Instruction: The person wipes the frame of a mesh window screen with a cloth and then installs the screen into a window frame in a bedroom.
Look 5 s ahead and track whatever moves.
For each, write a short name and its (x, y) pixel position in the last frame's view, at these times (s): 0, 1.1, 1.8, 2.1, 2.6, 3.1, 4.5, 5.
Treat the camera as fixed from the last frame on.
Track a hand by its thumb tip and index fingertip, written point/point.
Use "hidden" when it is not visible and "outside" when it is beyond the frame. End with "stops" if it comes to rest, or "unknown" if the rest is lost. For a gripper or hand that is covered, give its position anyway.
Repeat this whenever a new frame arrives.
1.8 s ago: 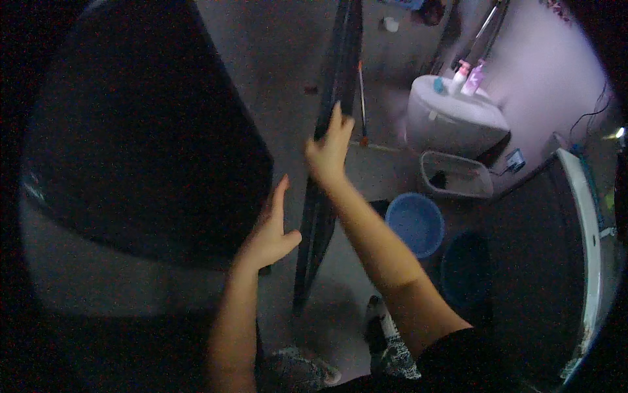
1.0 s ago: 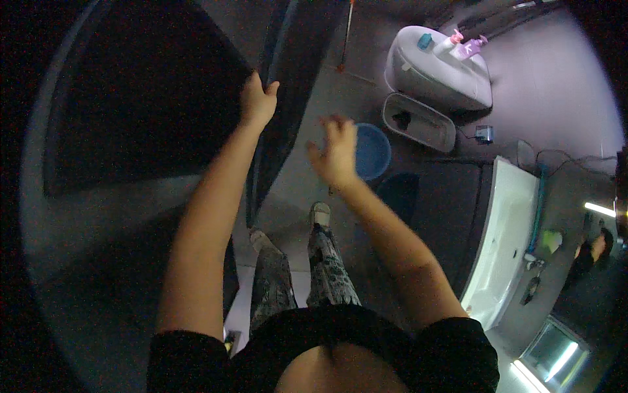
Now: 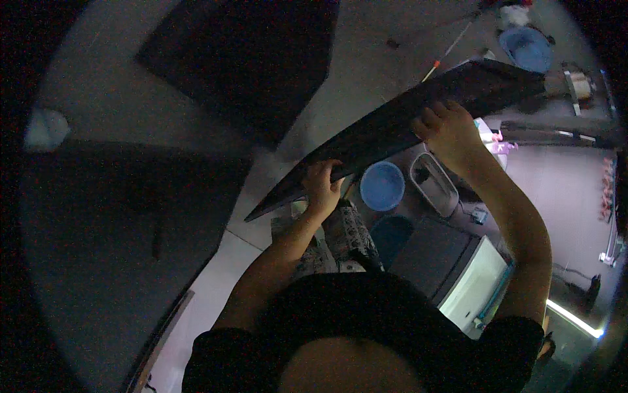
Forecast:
black-framed mesh window screen: (388, 133) (403, 58) (403, 65) (400, 67) (408, 68) (423, 70) (433, 43) (433, 44)
black-framed mesh window screen: (250, 59) (250, 59) (320, 10) (316, 13) (325, 19) (342, 6) outside outside
left hand: (341, 177)/(337, 163) (255, 51)/(239, 52) (262, 56)/(248, 57) (262, 59)/(246, 58) (290, 67)/(275, 64) (310, 50)/(296, 48) outside outside
right hand: (426, 132)/(421, 122) (419, 57)/(416, 54) (416, 65)/(413, 62) (414, 64)/(412, 62) (417, 72)/(414, 68) (430, 81)/(427, 77) (445, 49)/(442, 46) (446, 48)/(443, 46)

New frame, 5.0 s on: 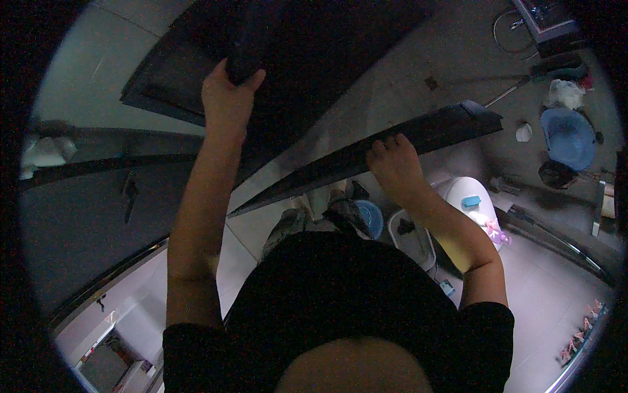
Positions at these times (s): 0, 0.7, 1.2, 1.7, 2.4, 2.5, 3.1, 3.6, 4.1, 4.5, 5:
black-framed mesh window screen: (363, 157) (365, 152) (347, 145) (336, 141) (338, 134) (336, 135) (305, 137) (307, 180) (319, 187) (329, 188) (335, 180)
black-framed mesh window screen: (309, 59) (328, 64) (339, 78) (343, 93) (335, 93) (332, 89) (326, 118) (324, 137) (340, 151) (348, 155) (353, 151)
left hand: (262, 71)/(246, 62) (294, 96)/(274, 75) (310, 88)/(304, 68) (314, 109)/(315, 85) (315, 142)/(305, 91) (309, 132)/(299, 87) (308, 149)/(299, 94) (272, 215)/(267, 181) (293, 209)/(287, 182) (300, 206)/(298, 179) (295, 203)/(294, 176)
right hand: (380, 164)/(379, 158) (371, 163)/(368, 157) (341, 163)/(329, 153) (322, 178)/(305, 172) (299, 180)/(281, 175) (307, 190)/(289, 188) (327, 119)/(314, 105) (335, 157)/(319, 137) (383, 147)/(365, 129) (403, 161)/(388, 136) (396, 155)/(383, 136)

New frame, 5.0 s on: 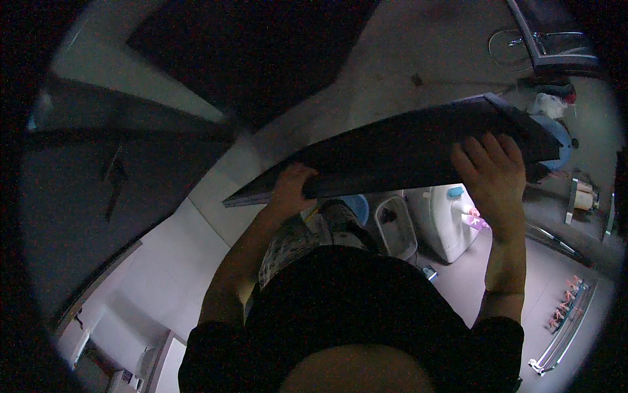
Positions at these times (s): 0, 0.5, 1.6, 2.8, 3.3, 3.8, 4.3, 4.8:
black-framed mesh window screen: (383, 180) (382, 186) (387, 199) (394, 180) (398, 179) (398, 179) (413, 174) (420, 171)
black-framed mesh window screen: (383, 149) (383, 157) (385, 176) (390, 155) (394, 154) (394, 155) (410, 153) (416, 154)
black-framed mesh window screen: (260, 49) (260, 49) (285, 52) (348, 36) (348, 37) (357, 37) (357, 47) (351, 50)
left hand: (315, 201)/(314, 172) (244, 116)/(224, 100) (229, 89)/(218, 79) (353, 17)/outside (350, 19)/(319, 1) (365, 32)/(330, 8) (390, 20)/outside (381, 14)/outside
right hand: (468, 165)/(462, 149) (463, 173)/(458, 159) (446, 184)/(441, 174) (453, 165)/(447, 153) (455, 163)/(449, 148) (453, 160)/(447, 146) (464, 159)/(458, 148) (468, 156)/(467, 148)

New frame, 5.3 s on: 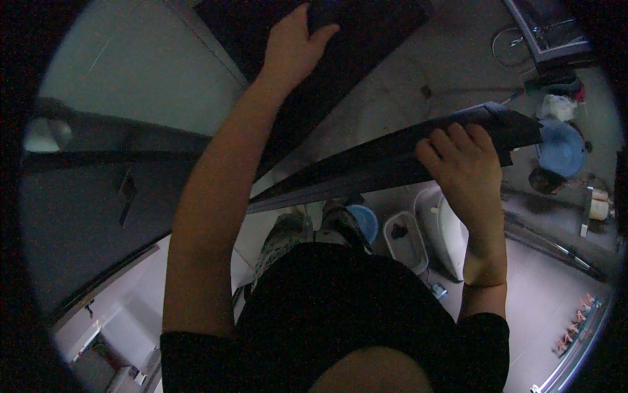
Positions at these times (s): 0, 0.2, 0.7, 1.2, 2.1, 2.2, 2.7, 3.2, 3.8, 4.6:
black-framed mesh window screen: (381, 178) (378, 179) (376, 181) (376, 182) (381, 185) (381, 186) (380, 185) (383, 180) (379, 176) (368, 177)
black-framed mesh window screen: (376, 158) (373, 159) (371, 160) (371, 162) (375, 167) (375, 167) (375, 166) (376, 161) (375, 166) (361, 165)
black-framed mesh window screen: (329, 64) (325, 64) (330, 60) (339, 60) (348, 59) (348, 60) (365, 57) (376, 70) (380, 92) (363, 139)
left hand: (333, 29)/(309, 11) (333, 32)/(309, 15) (330, 41)/(301, 17) (340, 50)/(313, 26) outside outside (365, 52)/(334, 25) (365, 84)/(340, 60) (369, 123)/(353, 77) (345, 208)/(346, 123)
right hand: (437, 158)/(432, 146) (435, 160)/(426, 147) (434, 163)/(424, 148) (433, 162)/(423, 147) (436, 163)/(429, 151) (436, 163)/(429, 151) (434, 162)/(427, 152) (429, 161)/(421, 150) (400, 170)/(379, 154) (370, 181)/(360, 164)

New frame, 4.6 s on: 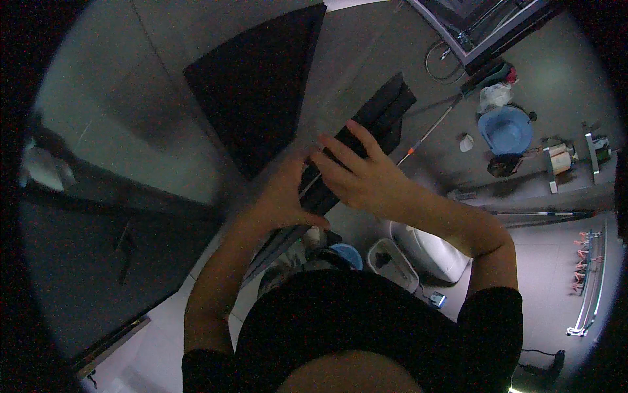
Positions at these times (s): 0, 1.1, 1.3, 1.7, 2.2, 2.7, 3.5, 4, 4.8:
black-framed mesh window screen: (339, 185) (319, 181) (319, 186) (325, 205) (332, 208) (337, 205) (349, 211) (349, 210) (351, 198)
black-framed mesh window screen: (332, 177) (312, 170) (311, 174) (319, 191) (326, 194) (330, 191) (341, 201) (343, 201) (344, 189)
black-framed mesh window screen: (329, 157) (305, 158) (302, 158) (310, 167) (319, 165) (322, 156) (327, 170) (330, 170) (331, 161)
black-framed mesh window screen: (257, 86) (257, 86) (257, 86) (249, 92) (262, 94) (268, 87) (277, 107) (282, 112) (283, 110)
left hand: (327, 217)/(313, 149) (271, 154)/(255, 133) (224, 118)/(204, 102) (219, 103)/(197, 98) (234, 130)/(221, 121) (237, 106)/(228, 103) (252, 103)/(241, 97) (256, 114)/(243, 107) (264, 115)/(252, 106)
right hand: (341, 186)/(331, 174) (340, 161)/(322, 145) (341, 163)/(324, 147) (343, 183)/(332, 166) (347, 192)/(335, 173) (350, 186)/(336, 167) (366, 186)/(354, 168) (367, 189)/(357, 171) (371, 176)/(358, 157)

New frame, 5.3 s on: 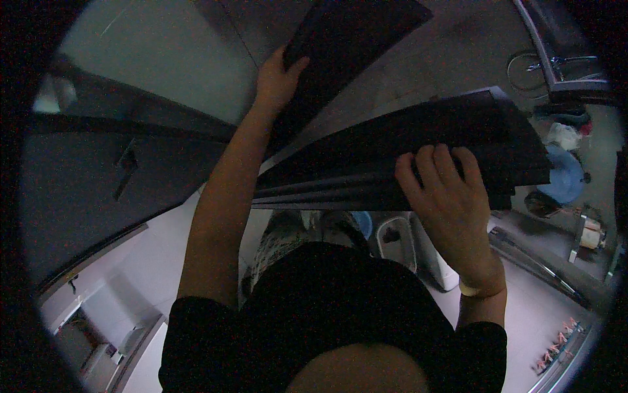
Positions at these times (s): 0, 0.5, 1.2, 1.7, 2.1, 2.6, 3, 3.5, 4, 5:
black-framed mesh window screen: (391, 203) (387, 196) (384, 202) (353, 192) (341, 199) (341, 195) (340, 187) (337, 184) (348, 187) (391, 162)
black-framed mesh window screen: (387, 189) (384, 182) (381, 188) (351, 177) (343, 186) (341, 183) (342, 177) (337, 173) (348, 174) (389, 152)
black-framed mesh window screen: (383, 147) (382, 140) (379, 148) (354, 145) (346, 163) (346, 164) (346, 157) (331, 157) (344, 155) (387, 141)
black-framed mesh window screen: (332, 59) (336, 57) (343, 60) (360, 100) (364, 121) (361, 118) (363, 119) (344, 124) (360, 125) (382, 109)
left hand: (308, 58)/(297, 44) (310, 57)/(296, 44) (318, 84)/(305, 72) (352, 120)/(345, 100) (355, 151)/(354, 126) (354, 149)/(352, 119) (359, 136)/(357, 107) (372, 122)/(367, 101) (379, 125)/(373, 109) (346, 169)/(355, 101)
right hand: (423, 184)/(417, 156) (423, 179)/(416, 150) (420, 186)/(413, 158) (430, 179)/(416, 150) (429, 183)/(416, 153) (430, 173)/(416, 149) (433, 163)/(418, 137) (440, 156)/(423, 134) (431, 166)/(418, 140) (411, 149)/(405, 129)

